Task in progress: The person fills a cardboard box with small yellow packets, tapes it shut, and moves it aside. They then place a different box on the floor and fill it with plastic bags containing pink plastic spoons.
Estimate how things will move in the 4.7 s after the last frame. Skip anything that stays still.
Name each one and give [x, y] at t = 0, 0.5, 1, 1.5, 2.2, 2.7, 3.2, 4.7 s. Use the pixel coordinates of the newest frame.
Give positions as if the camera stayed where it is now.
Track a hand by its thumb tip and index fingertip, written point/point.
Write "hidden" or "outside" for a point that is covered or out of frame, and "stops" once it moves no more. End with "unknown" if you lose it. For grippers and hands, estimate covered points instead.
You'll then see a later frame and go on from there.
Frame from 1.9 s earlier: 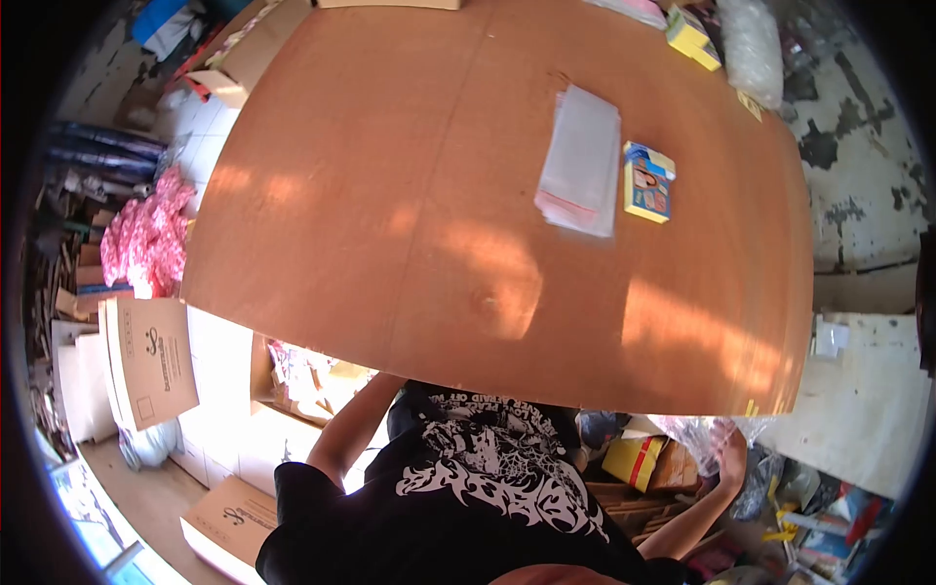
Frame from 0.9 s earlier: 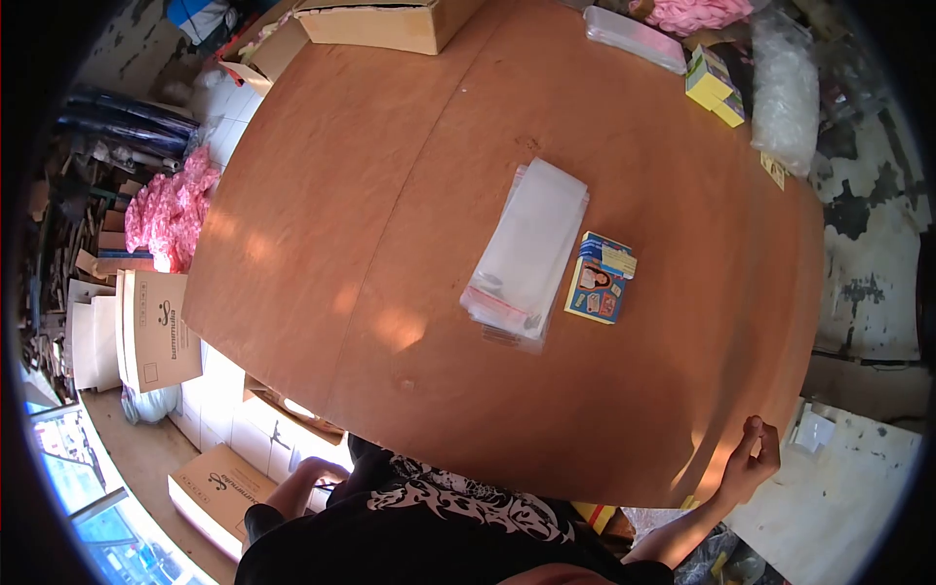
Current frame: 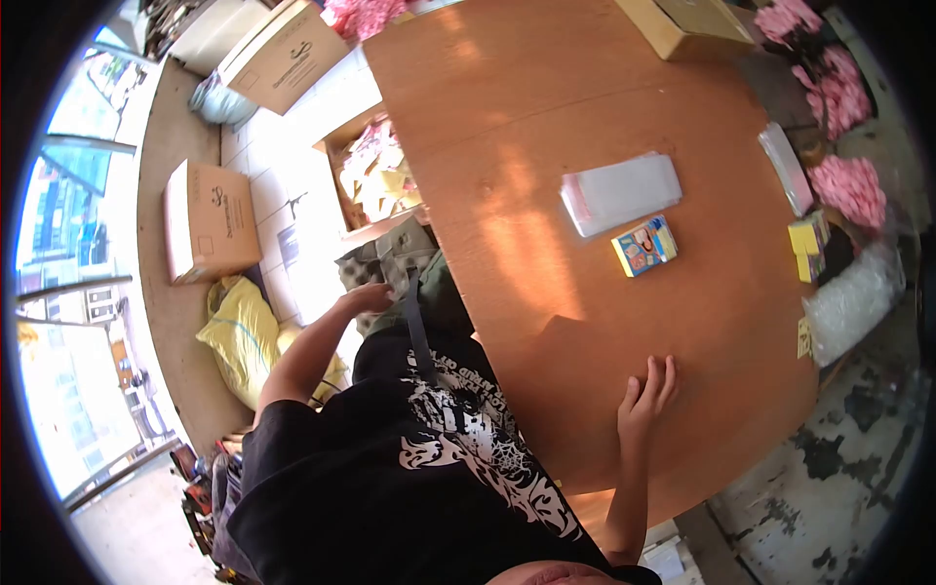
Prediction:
dark foam cushion: [386, 263] [403, 280] stops
red plastic stool: hidden [450, 238] [422, 241] [394, 245] stops
left hand: [390, 299]/[392, 287] [417, 318]/[407, 281] [408, 316]/[402, 283] [401, 317]/[408, 287] [243, 255]/[252, 252] [225, 229]/[231, 229] [242, 152]/[249, 150] [343, 152]/[356, 148]
right hand: [635, 375]/[651, 358] [627, 370]/[644, 352] [622, 374]/[639, 356] [485, 354]/[509, 338] [479, 309]/[517, 327] [314, 162]/[319, 165] [348, 152]/[347, 165] [340, 155]/[348, 175]

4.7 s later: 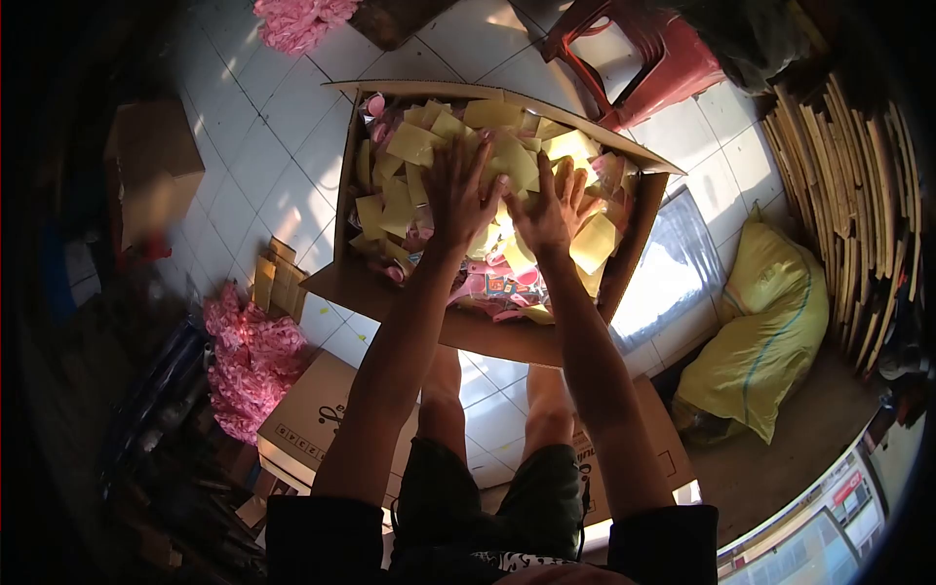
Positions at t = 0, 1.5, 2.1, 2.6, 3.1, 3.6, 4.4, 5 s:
left hand: [497, 185]/[481, 146] [578, 234]/[583, 197] [587, 227]/[587, 195] [431, 197]/[407, 176] [386, 195]/[363, 178] [437, 299]/[397, 237] [431, 296]/[416, 245] [561, 252]/[572, 221]
right hand: [504, 195]/[547, 155] [599, 197]/[631, 178] [602, 192]/[635, 175] [450, 174]/[471, 139] [387, 161]/[401, 135] [433, 288]/[420, 264] [436, 282]/[431, 255] [589, 253]/[612, 263]

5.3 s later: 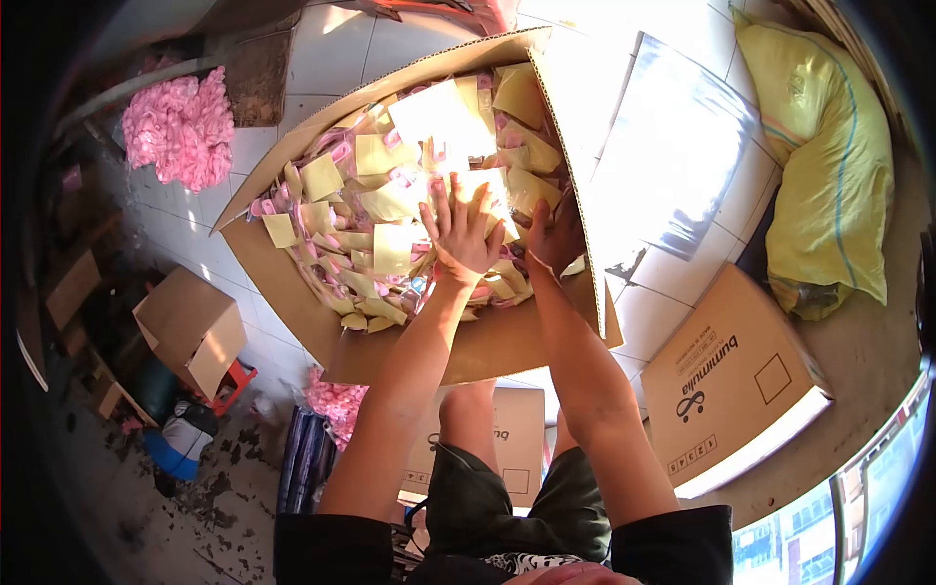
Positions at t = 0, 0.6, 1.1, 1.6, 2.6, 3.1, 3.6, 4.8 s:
cardboard box of yellow packets: [424, 205] [424, 205] [424, 205] [424, 205] [422, 221] [425, 219] [425, 215] [427, 228]
left hand: [500, 219]/[486, 184] [503, 210]/[493, 175] [298, 191]/[279, 175] [335, 173]/[315, 160] [327, 280]/[296, 264] [372, 221]/[330, 239] [377, 217]/[335, 234] [391, 236]/[334, 244]
right hand: [542, 196]/[571, 186] [544, 183]/[573, 170] [325, 171]/[324, 129] [337, 161]/[343, 124] [520, 196]/[558, 168] [451, 178]/[511, 163] [455, 174]/[510, 161] [454, 179]/[366, 128]

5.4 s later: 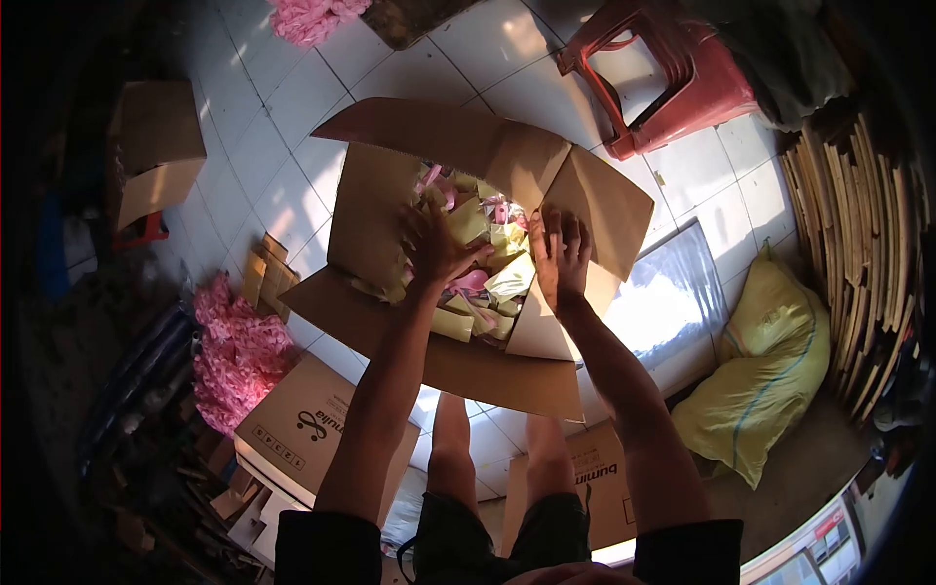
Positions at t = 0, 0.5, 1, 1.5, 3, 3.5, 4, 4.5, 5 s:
cardboard box of yellow packets: [465, 252] [465, 264] [440, 276] [375, 334] [367, 285] [369, 279] [368, 275] [370, 272] [382, 296]
left hand: [488, 245]/[427, 191] [422, 315]/[350, 308] [451, 390]/[437, 382] [332, 413]/[316, 391] [375, 312]/[356, 297] [378, 310]/[360, 296] [374, 307]/[360, 294] [378, 307]/[364, 294] [383, 344]/[363, 325]
right hand: [549, 238]/[541, 208] [549, 243]/[542, 214] [518, 270]/[520, 239] [467, 343]/[491, 321] unknown

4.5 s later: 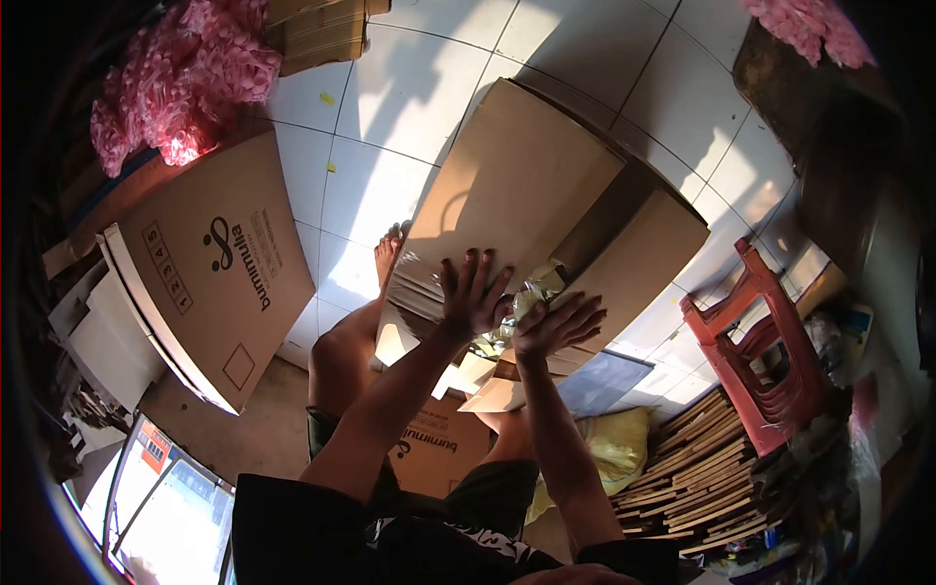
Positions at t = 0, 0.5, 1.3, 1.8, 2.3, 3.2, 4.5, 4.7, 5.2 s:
cardboard box of yellow packets: [538, 252] [532, 272] [533, 262] [531, 279] [535, 249] [533, 260] [526, 300] [522, 299] [493, 308]
left hand: [508, 295]/[506, 262] [471, 329]/[476, 297] [477, 320]/[477, 292] [511, 249]/[512, 207] [530, 227]/[535, 189] [475, 315]/[483, 292] [462, 390]/[432, 357] [438, 376]/[420, 348] [398, 377]/[398, 358]
right hand: [543, 301]/[584, 290] [522, 351]/[555, 334] [521, 340]/[554, 327] [596, 272]/[637, 256] [564, 225]/[619, 221] [514, 330]/[551, 316] [516, 418]/[559, 422] [554, 425]/[582, 421] [514, 439]/[538, 429]

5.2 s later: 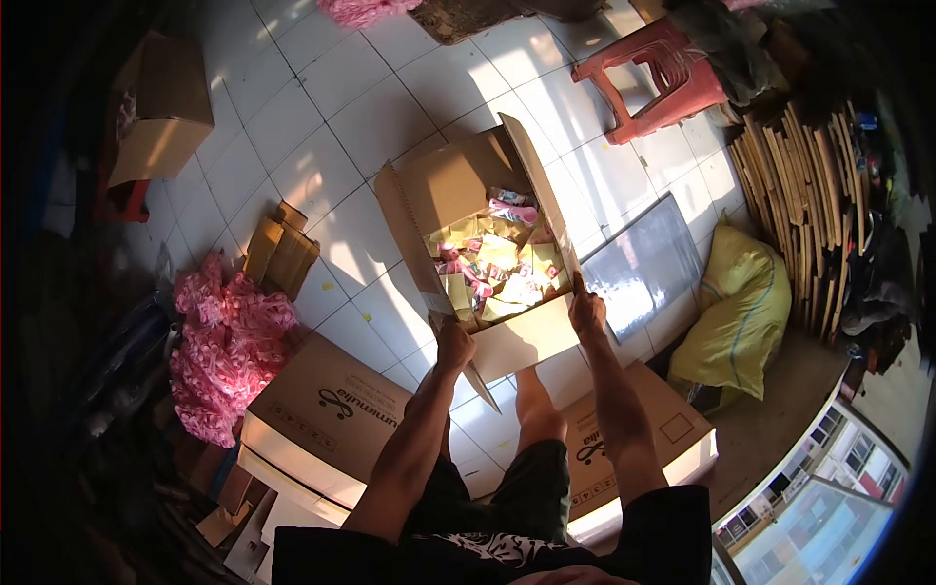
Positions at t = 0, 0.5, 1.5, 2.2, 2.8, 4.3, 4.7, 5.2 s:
cardboard box of yellow packets: [486, 256] [488, 299] [476, 282] stops
cardboard box of pink spoons: [643, 439] [643, 439] [640, 477] [630, 472] [629, 457] [644, 475] [646, 477] [673, 475]
left hand: [463, 327]/[454, 318] [485, 380]/[473, 379] [715, 471]/[719, 462] [711, 463]/[708, 451] [714, 429]/[709, 424] [700, 473]/[702, 473] [721, 442]/[718, 439] [743, 422]/[742, 421]
right hand: [577, 292]/[578, 267] [590, 342]/[596, 322] [606, 542]/[602, 530] [597, 537]/[592, 522] [600, 531]/[600, 520] [628, 529]/[631, 533] [617, 549]/[609, 548] [646, 551]/[636, 555]

